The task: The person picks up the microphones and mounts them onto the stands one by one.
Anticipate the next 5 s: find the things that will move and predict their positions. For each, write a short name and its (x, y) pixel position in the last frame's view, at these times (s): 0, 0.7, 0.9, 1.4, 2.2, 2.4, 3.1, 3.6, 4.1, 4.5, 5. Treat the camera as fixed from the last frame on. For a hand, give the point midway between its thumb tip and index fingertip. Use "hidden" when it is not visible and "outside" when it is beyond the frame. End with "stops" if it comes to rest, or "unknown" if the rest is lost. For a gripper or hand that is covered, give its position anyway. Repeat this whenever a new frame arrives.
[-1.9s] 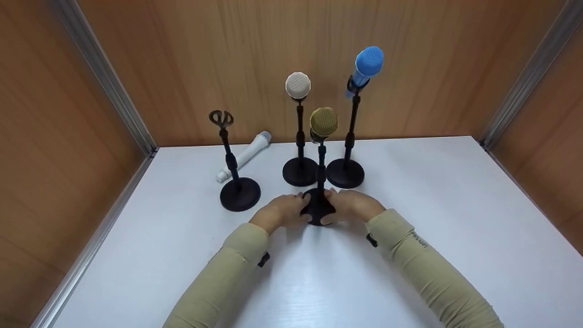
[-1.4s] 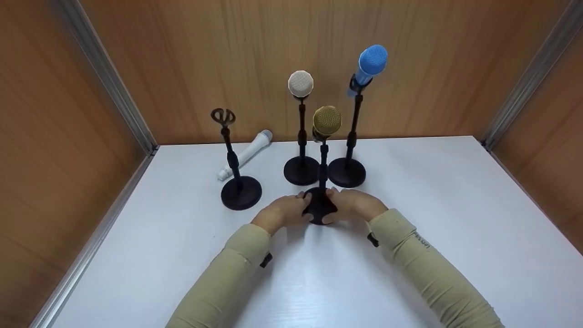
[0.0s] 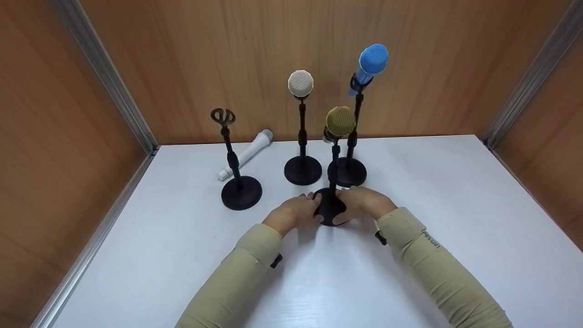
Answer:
gold microphone on black stand: (334, 168) (387, 165) (397, 161) (404, 153) stops
left hand: (318, 206) (363, 202) (370, 198) (376, 188) (376, 186) (376, 186) (357, 179) (309, 180) (253, 191) (239, 190) (240, 192)
right hand: (331, 211) (377, 209) (383, 202) (388, 192) (388, 190) (388, 188) (384, 189) (366, 185) (341, 182) (320, 183) (299, 187)

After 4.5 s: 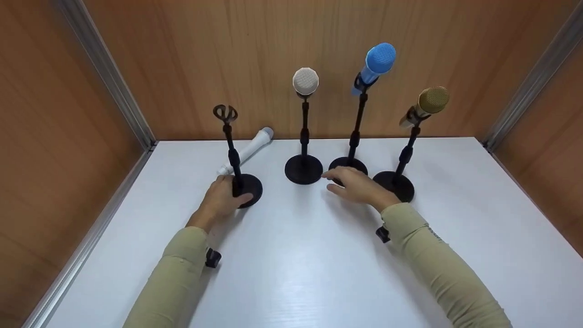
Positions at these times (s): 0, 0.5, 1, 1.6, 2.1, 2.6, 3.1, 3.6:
white microphone: (247, 152) (247, 152) (247, 152) (247, 152) (249, 153) (277, 152) (279, 164) (277, 171)
right hand: (321, 182) (300, 186) (262, 170) (241, 163) (240, 165) (258, 162) (267, 161) (270, 171)

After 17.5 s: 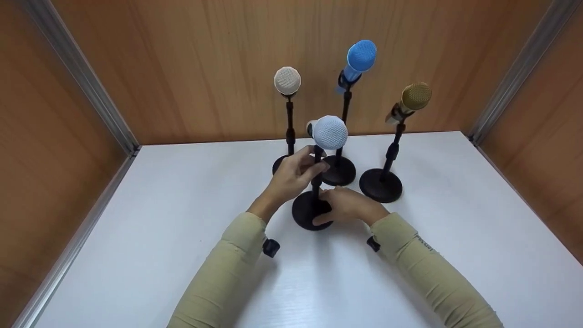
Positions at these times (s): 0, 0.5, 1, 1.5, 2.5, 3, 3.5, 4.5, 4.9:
white microphone: (324, 131) (324, 131) (324, 131) (325, 130) (328, 134) (329, 134) (329, 134) (332, 115) (332, 113)
left hand: (321, 162) (322, 162) (323, 164) (320, 173) (320, 175) (321, 170) (319, 168) (321, 149) (322, 148)

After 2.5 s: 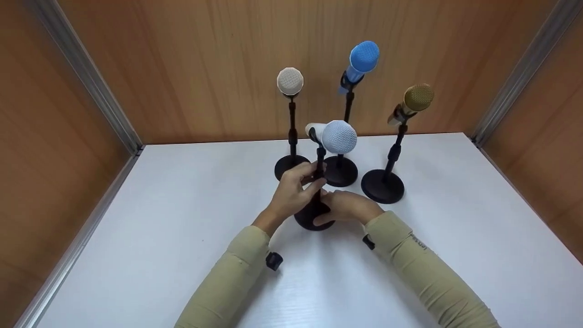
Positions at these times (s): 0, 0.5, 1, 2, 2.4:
white microphone: (331, 135) (332, 135) (332, 134) (334, 116) (335, 114)
left hand: (322, 175) (323, 171) (321, 169) (323, 149) (324, 149)

